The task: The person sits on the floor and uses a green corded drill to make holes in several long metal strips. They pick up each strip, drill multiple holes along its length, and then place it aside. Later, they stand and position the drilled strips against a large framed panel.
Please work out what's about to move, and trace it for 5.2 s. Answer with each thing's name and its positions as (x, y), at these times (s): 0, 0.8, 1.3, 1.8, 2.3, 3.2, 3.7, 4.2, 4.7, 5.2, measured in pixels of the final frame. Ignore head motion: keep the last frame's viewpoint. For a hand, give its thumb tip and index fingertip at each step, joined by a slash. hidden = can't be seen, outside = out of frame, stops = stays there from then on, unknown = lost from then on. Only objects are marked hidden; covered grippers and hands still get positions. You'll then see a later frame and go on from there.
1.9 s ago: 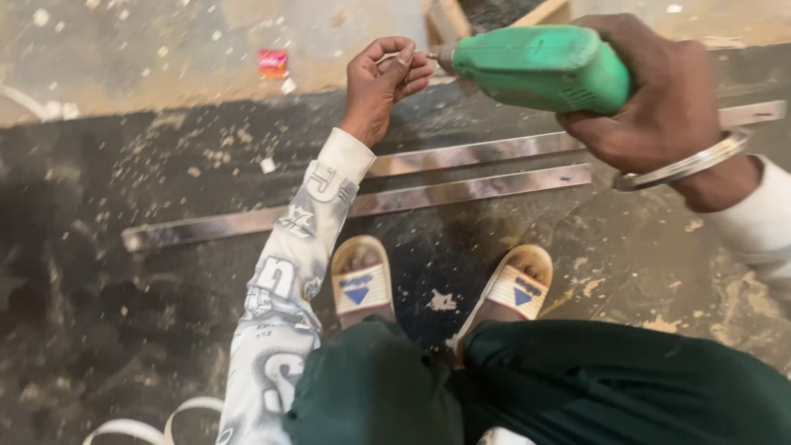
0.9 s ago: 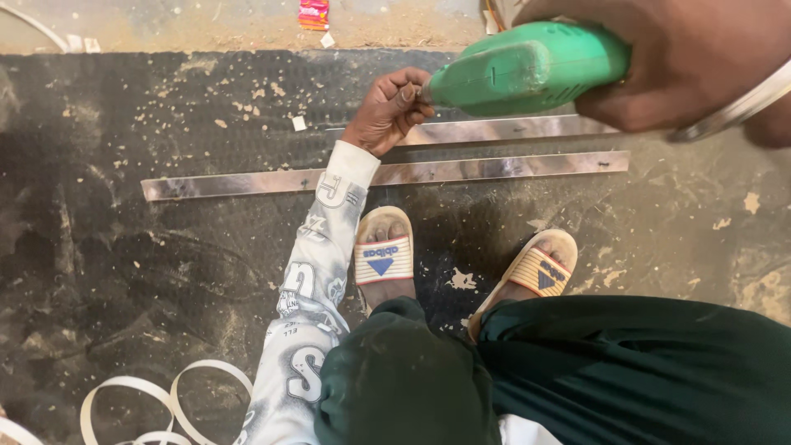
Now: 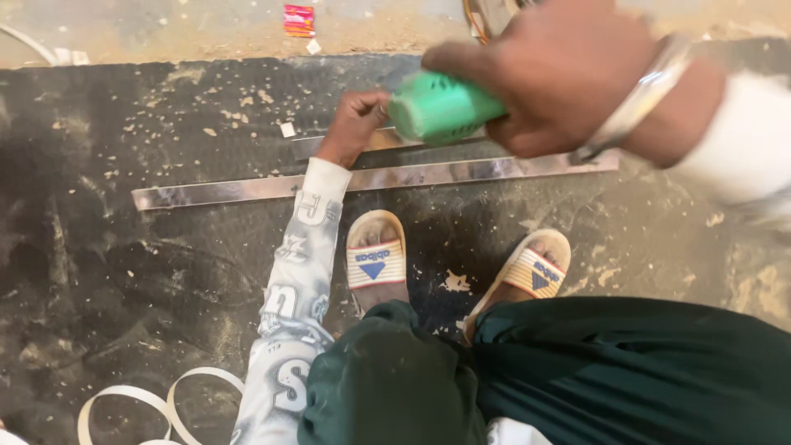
green corded drill: (445, 106) (348, 145) (328, 154) (322, 157) (326, 158) (333, 162) (377, 113) (509, 66) (483, 107) (520, 102)
long marble-patterned strip: (488, 133) (488, 133) (488, 133) (488, 133) (488, 133) (488, 133) (488, 133) (448, 136) (374, 164) (390, 166)
left hand: (391, 103)/(406, 103) (310, 142)/(339, 138) (268, 151)/(330, 112) (335, 134)/(347, 121) (292, 144)/(353, 129) (298, 148)/(355, 125) (338, 165)/(329, 152) (343, 145)/(350, 129) (369, 216)/(357, 137) (376, 191)/(369, 141)
right hand: (496, 111)/(427, 49) (395, 142)/(344, 113) (376, 155)/(330, 113) (369, 161)/(334, 122) (384, 164)/(340, 124) (397, 161)/(345, 131) (427, 114)/(366, 71) (564, 93)/(507, 16) (532, 135)/(486, 65) (562, 132)/(529, 58)

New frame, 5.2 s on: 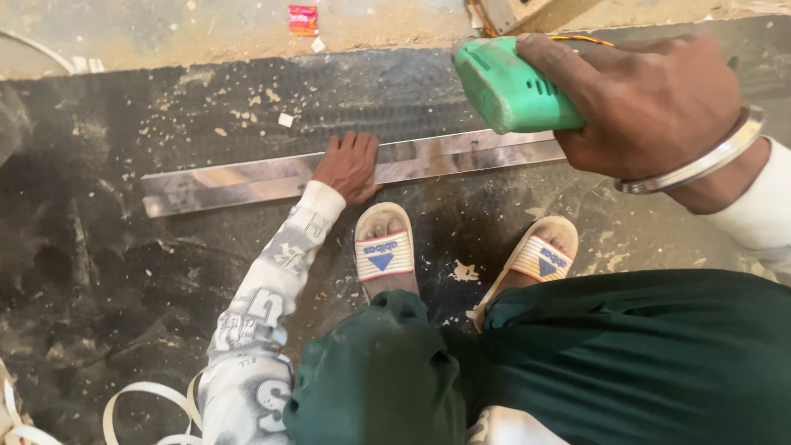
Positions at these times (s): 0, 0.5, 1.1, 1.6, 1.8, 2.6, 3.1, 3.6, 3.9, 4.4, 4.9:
green corded drill: (519, 84) outside hidden hidden hidden hidden hidden hidden hidden hidden hidden
long marble-patterned strip: (395, 152) (395, 36) hidden hidden hidden hidden hidden hidden hidden hidden hidden
long marble-patterned strip: (393, 172) (384, 119) hidden hidden hidden hidden hidden hidden hidden hidden hidden
left hand: (382, 185)/(373, 136) (375, 152)/(375, 72) unknown
right hand: (560, 112)/(525, 41) outside unknown

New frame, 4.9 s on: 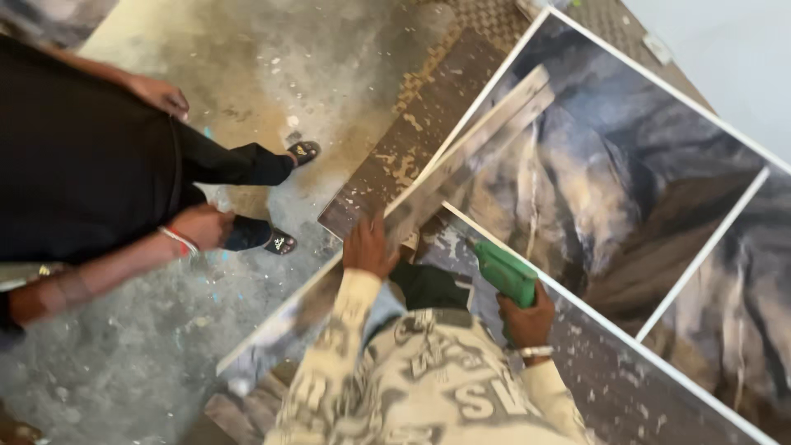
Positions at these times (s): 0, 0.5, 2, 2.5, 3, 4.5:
green corded drill: (507, 272) (503, 263) (492, 278) (576, 265) (665, 174) (707, 134)
long marble-patterned strip: (386, 216) (425, 112) (421, 67) (468, 43) (521, 49) (600, 65)
long marble-patterned strip: (398, 227) (433, 128) (425, 85) (467, 61) (519, 67) (592, 56)
left hand: (400, 255)/(380, 212) (418, 147)/(420, 102) (413, 103)/(413, 61) (455, 78)/(465, 33) (502, 83)/(523, 36) (574, 65)/(583, 39)
right hand: (500, 291)/(518, 275) (486, 282)/(500, 278) (477, 293)/(496, 289) (559, 276)/(578, 274) (637, 189)/(679, 182) (705, 151)/(729, 133)

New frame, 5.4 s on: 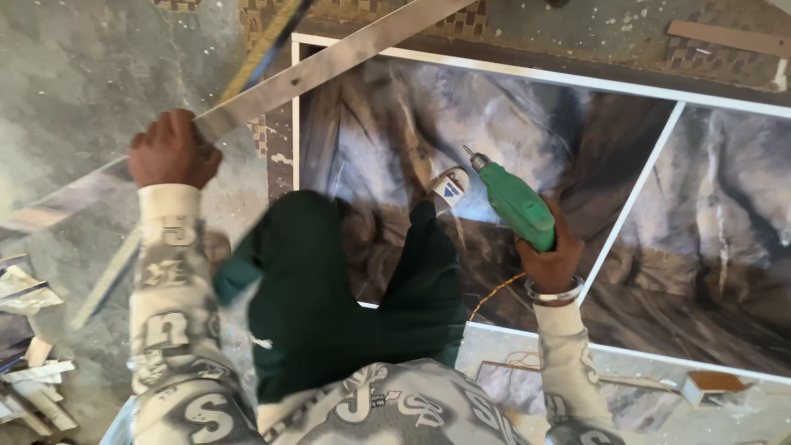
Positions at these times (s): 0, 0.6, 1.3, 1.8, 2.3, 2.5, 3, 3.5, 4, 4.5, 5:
green corded drill: (517, 204) (370, 223) (243, 231) (260, 267) (244, 296) (228, 301) (212, 302) (207, 292) (200, 283) (193, 275) (206, 291)
long marble-patterned strip: (222, 119) (199, 117) (109, 120) (111, 130) (108, 138) (94, 135) (99, 126) (109, 116) (125, 117) (147, 133) (196, 186)
long marble-patterned strip: (222, 105) (178, 104) (78, 105) (108, 105) (104, 159) (96, 154) (97, 144) (104, 137) (109, 137) (149, 124) (171, 162)
left hand: (205, 146)/(188, 132) (150, 130)/(138, 107) (53, 132)/(39, 113) (79, 163)/(63, 141) (109, 161)/(90, 140) (105, 158)/(84, 138) (104, 151)/(83, 130) (110, 148)/(87, 125) (113, 149)/(93, 128) (109, 156)/(101, 133) (128, 173)/(131, 157)
right hand: (520, 230)/(543, 195) (368, 252)/(387, 226) (241, 265)/(244, 244) (252, 287)/(259, 278) (231, 300)/(238, 298) (224, 299)/(224, 298) (196, 306)/(205, 301) (188, 293)/(200, 302) (180, 285)/(199, 291) (174, 278)/(198, 283) (189, 298)/(215, 300)

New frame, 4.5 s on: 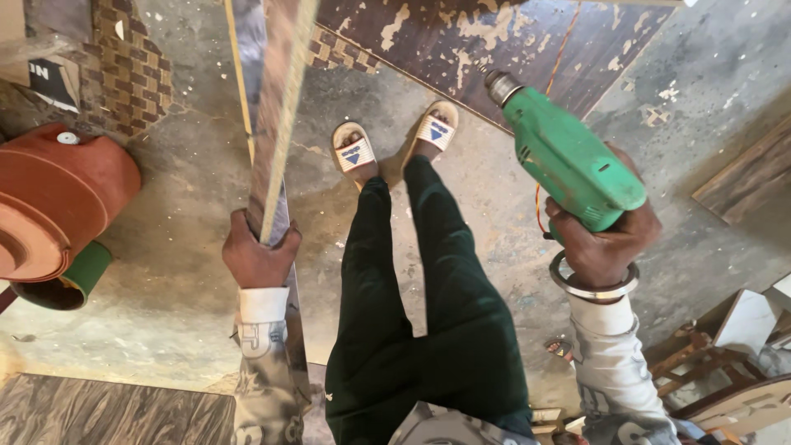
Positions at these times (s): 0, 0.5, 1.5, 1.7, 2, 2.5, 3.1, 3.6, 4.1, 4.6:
green corded drill: (571, 158) (616, 155) outside outside outside outside outside outside outside outside
long marble-patterned strip: (272, 155) (380, 121) outside outside outside outside outside outside outside outside
long marble-patterned strip: (257, 142) (328, 135) outside outside outside outside outside outside outside outside
left hand: (295, 224)/(256, 214) (327, 206)/(301, 185) outside outside outside outside outside outside outside outside
right hand: (557, 198)/(598, 152) (611, 192)/(651, 139) outside outside outside outside outside outside outside outside

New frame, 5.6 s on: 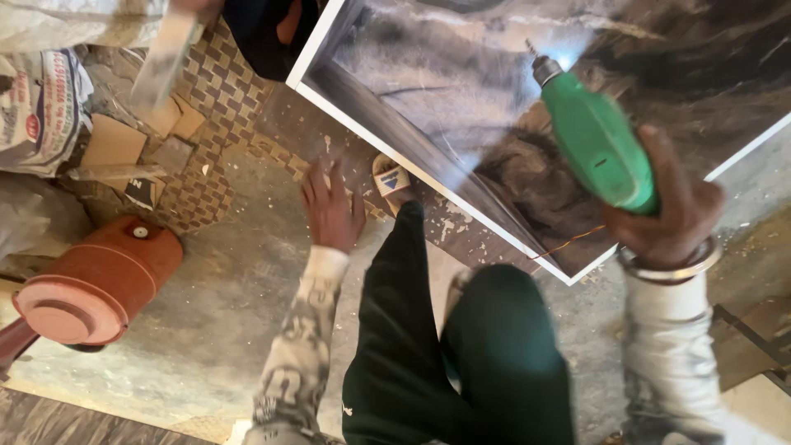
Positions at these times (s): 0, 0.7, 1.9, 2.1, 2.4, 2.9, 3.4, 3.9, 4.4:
green corded drill: (597, 142) (715, 50) outside outside outside outside outside outside outside
left hand: (356, 184)/(336, 151) (396, 152)/(387, 136) (387, 119)/(337, 123) (385, 125)/(334, 120) (376, 107)/(328, 116) (370, 97)/(322, 111) (372, 99)/(322, 112) (333, 54)/(298, 38) (323, 73)/(291, 50)
right hand: (610, 175)/(647, 126) (713, 106)/(786, 36) outside (657, 14)/outside (661, 20)/outside (614, 10)/outside (618, 28)/outside (659, 1)/outside outside

